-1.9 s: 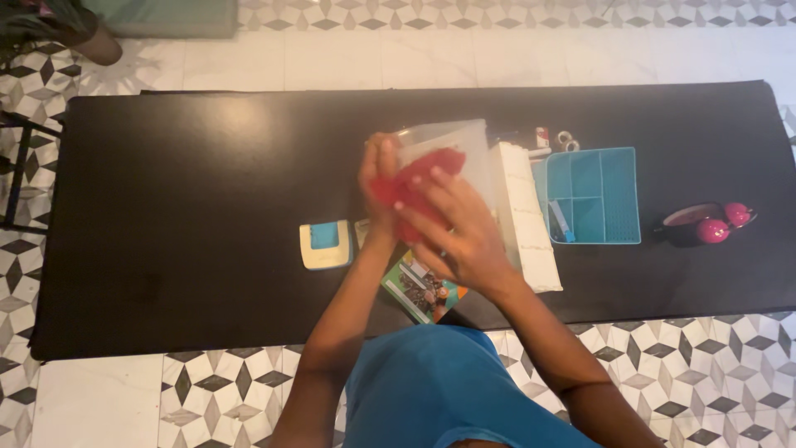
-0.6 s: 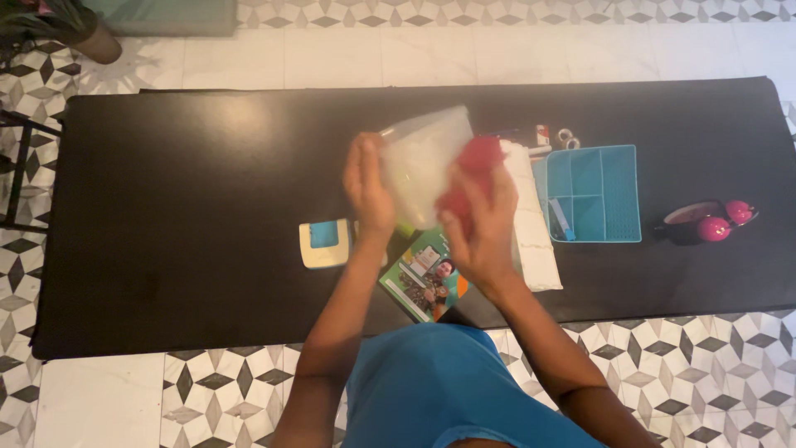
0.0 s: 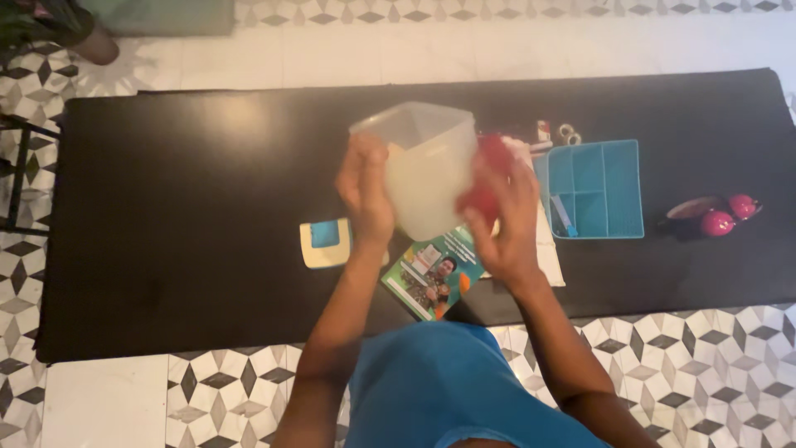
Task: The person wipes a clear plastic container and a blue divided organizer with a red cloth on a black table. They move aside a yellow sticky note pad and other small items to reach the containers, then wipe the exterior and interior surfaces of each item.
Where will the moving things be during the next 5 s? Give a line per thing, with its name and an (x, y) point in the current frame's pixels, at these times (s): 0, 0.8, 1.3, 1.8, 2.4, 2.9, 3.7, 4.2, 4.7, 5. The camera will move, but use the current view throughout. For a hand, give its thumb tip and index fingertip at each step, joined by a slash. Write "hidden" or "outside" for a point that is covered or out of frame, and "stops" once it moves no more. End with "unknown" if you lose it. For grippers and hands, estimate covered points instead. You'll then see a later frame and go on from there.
clear plastic container: (422, 168) (427, 160) (420, 152) (422, 151) (422, 176) (434, 192) (475, 163) (480, 162) (478, 148) (481, 147)
red cloth: (486, 177) (451, 175) (460, 189) (457, 175) (469, 161) (473, 165) (457, 161) (424, 211) (433, 202) (419, 175)
left hand: (374, 156)/(384, 160) (394, 142)/(394, 156) (378, 132)/(387, 142) (374, 132)/(386, 143) (380, 145)/(389, 167) (402, 143)/(402, 140) (384, 148)/(396, 163) (375, 147)/(391, 156) stops
right hand: (462, 209)/(475, 164) (425, 227)/(432, 195) (433, 225)/(436, 197) (429, 228)/(433, 187) (448, 204)/(460, 145) (458, 171)/(460, 159) (434, 218)/(443, 168) (428, 247)/(415, 215) (434, 238)/(426, 206) (422, 229)/(414, 197)

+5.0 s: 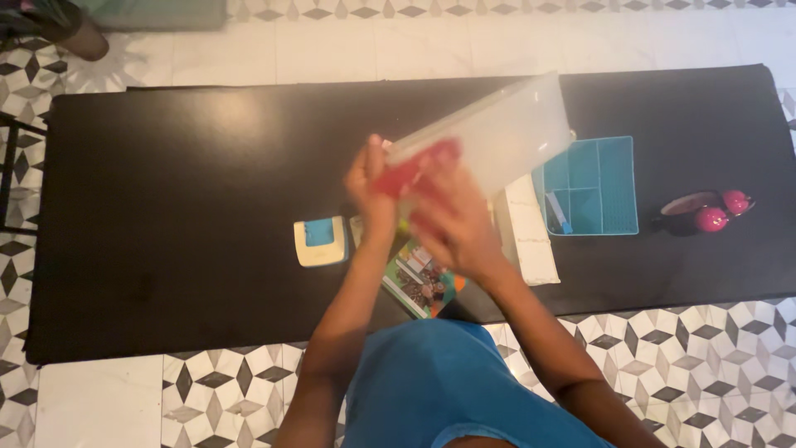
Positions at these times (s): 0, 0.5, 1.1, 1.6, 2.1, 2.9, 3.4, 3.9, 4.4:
clear plastic container: (481, 144) (474, 140) (456, 153) (458, 157) (468, 156) (471, 131) (482, 177) (474, 186) (460, 174)
red cloth: (418, 172) (426, 199) (484, 142) (483, 150) (432, 172) (441, 188) (467, 152) (473, 158) (523, 145)
left hand: (374, 143)/(391, 151) (355, 150)/(374, 162) (365, 149)/(381, 163) (362, 147)/(375, 162) (368, 143)/(381, 156) (359, 141)/(383, 160) (377, 151)/(390, 162) (386, 143)/(389, 140) (400, 147)/(389, 166)
right hand: (420, 226)/(413, 194) (427, 242)/(417, 211) (457, 175)/(478, 128) (456, 188)/(474, 139) (420, 226)/(418, 185) (435, 224)/(434, 192) (440, 195)/(446, 148) (460, 173)/(462, 153) (488, 180)/(509, 134)

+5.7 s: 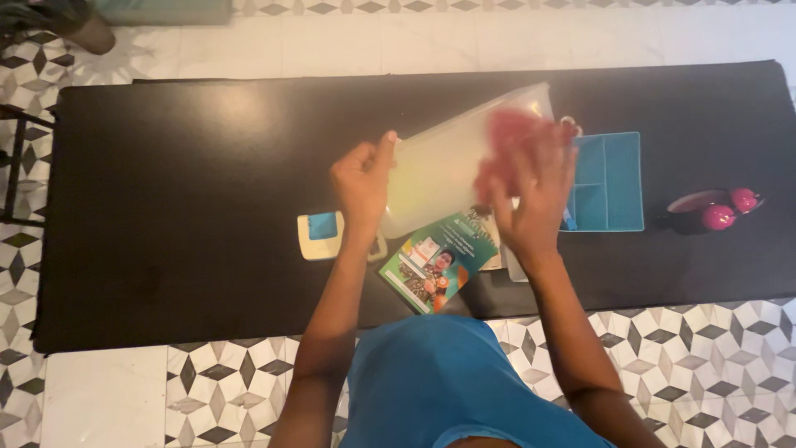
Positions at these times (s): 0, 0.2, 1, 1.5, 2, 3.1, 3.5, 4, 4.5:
clear plastic container: (466, 162) (474, 159) (472, 160) (472, 159) (480, 135) (454, 170) (442, 177) (416, 172) (414, 173)
red cloth: (512, 147) (469, 149) (467, 133) (474, 154) (417, 196) (504, 130) (510, 160) (460, 151) (453, 171)
left hand: (391, 136)/(390, 159) (406, 136)/(404, 154) (377, 135)/(400, 161) (374, 135)/(399, 165) (379, 129)/(396, 154) (390, 146)/(387, 170) (398, 143)/(375, 155) (428, 146)/(408, 148) (417, 150)/(406, 151)
right hand: (475, 187)/(488, 147) (442, 196)/(453, 152) (441, 177)/(456, 133) (448, 193)/(456, 155) (416, 234)/(411, 211) (464, 159)/(481, 118) (489, 164)/(507, 152) (431, 207)/(442, 154) (441, 217)/(439, 172)

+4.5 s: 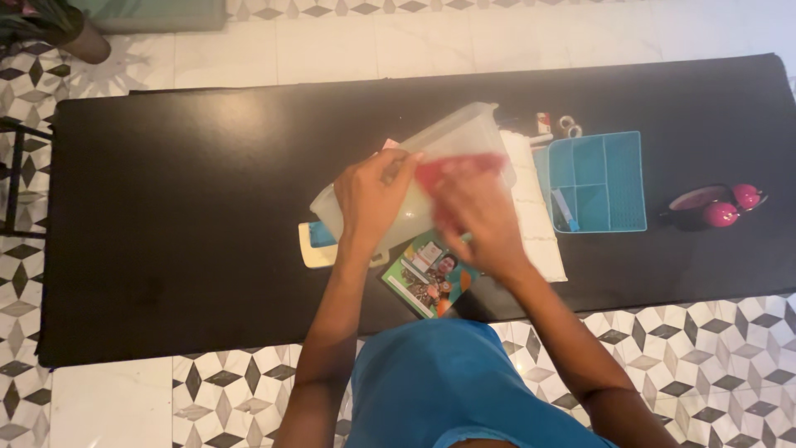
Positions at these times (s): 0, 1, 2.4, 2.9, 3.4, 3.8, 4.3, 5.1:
clear plastic container: (415, 179) (418, 189) (434, 181) (437, 185) (426, 192) (433, 195) (419, 174) (420, 162)
red cloth: (455, 177) (471, 153) (489, 162) (458, 149) (472, 142) (492, 167) (437, 191) (425, 190)
left hand: (418, 156)/(407, 157) (404, 150)/(414, 166) (404, 157)/(416, 169) (416, 161)/(416, 172) (418, 167)/(405, 178) (417, 161)/(411, 171) (391, 147)/(400, 151) (375, 141)/(388, 157)
right hand: (443, 222)/(441, 178) (440, 198)/(449, 158) (462, 204)/(469, 162) (447, 192)/(446, 153) (474, 174)/(479, 130) (475, 157)/(479, 161) (444, 210)/(441, 177) (428, 222)/(421, 192)

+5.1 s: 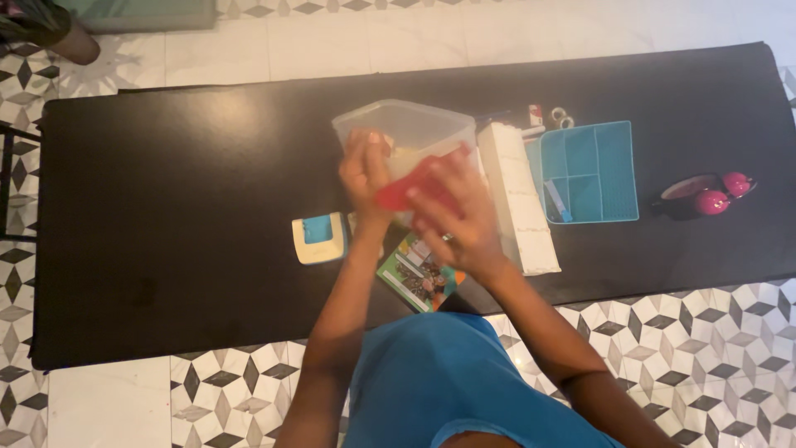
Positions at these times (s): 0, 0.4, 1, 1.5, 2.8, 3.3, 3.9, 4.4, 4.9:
clear plastic container: (415, 158) (419, 161) (415, 153) (421, 162) (409, 154) (421, 167) (413, 161) (431, 177) (424, 170)
red cloth: (420, 185) (446, 179) (438, 167) (476, 150) (447, 175) (476, 157) (460, 171) (475, 121) (458, 181)
left hand: (370, 138)/(384, 153) (375, 134)/(386, 153) (378, 127)/(387, 144) (372, 129)/(380, 152) (382, 132)/(390, 152) (390, 138)/(396, 158) (370, 134)/(383, 150) (371, 132)/(383, 158) (367, 127)/(385, 144)
right hand: (424, 218)/(417, 188) (440, 216)/(439, 181) (419, 207)/(418, 170) (482, 145)/(478, 113) (438, 210)/(440, 175) (466, 180)/(484, 131) (454, 204)/(463, 160) (485, 177)/(471, 150) (447, 209)/(446, 174)

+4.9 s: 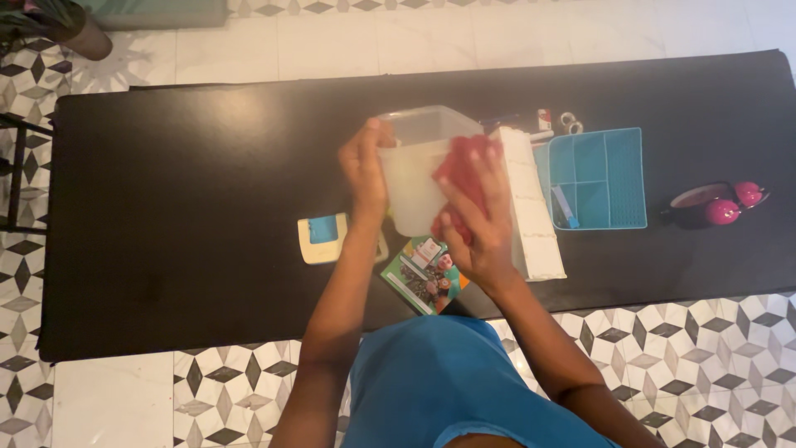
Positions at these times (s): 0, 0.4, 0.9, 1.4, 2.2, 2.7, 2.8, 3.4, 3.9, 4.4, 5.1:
clear plastic container: (428, 168) (415, 157) (419, 157) (425, 148) (441, 163) (428, 186) (426, 194) (479, 176) (466, 169) (472, 161) (478, 157)
red cloth: (463, 180) (461, 179) (441, 180) (489, 147) (491, 147) (473, 127) (477, 146) (430, 147) (466, 167) (429, 160) (404, 176)
left hand: (371, 124)/(389, 141) (377, 130)/(388, 148) (391, 137)/(399, 154) (369, 134)/(366, 113) (411, 141)/(402, 130) (387, 155)/(381, 162) (373, 156)/(377, 166) (405, 151)/(393, 149) (380, 146)/(376, 149) (378, 146)/(377, 147) (375, 133)/(375, 140)
right hand: (450, 209)/(450, 173) (438, 212)/(442, 175) (433, 218)/(429, 189) (482, 196)/(484, 145) (490, 160)/(491, 116) (486, 149)/(477, 110) (481, 145)/(465, 127) (444, 178)/(450, 137) (456, 206)/(462, 166) (435, 197)/(436, 153) (412, 220)/(405, 181)

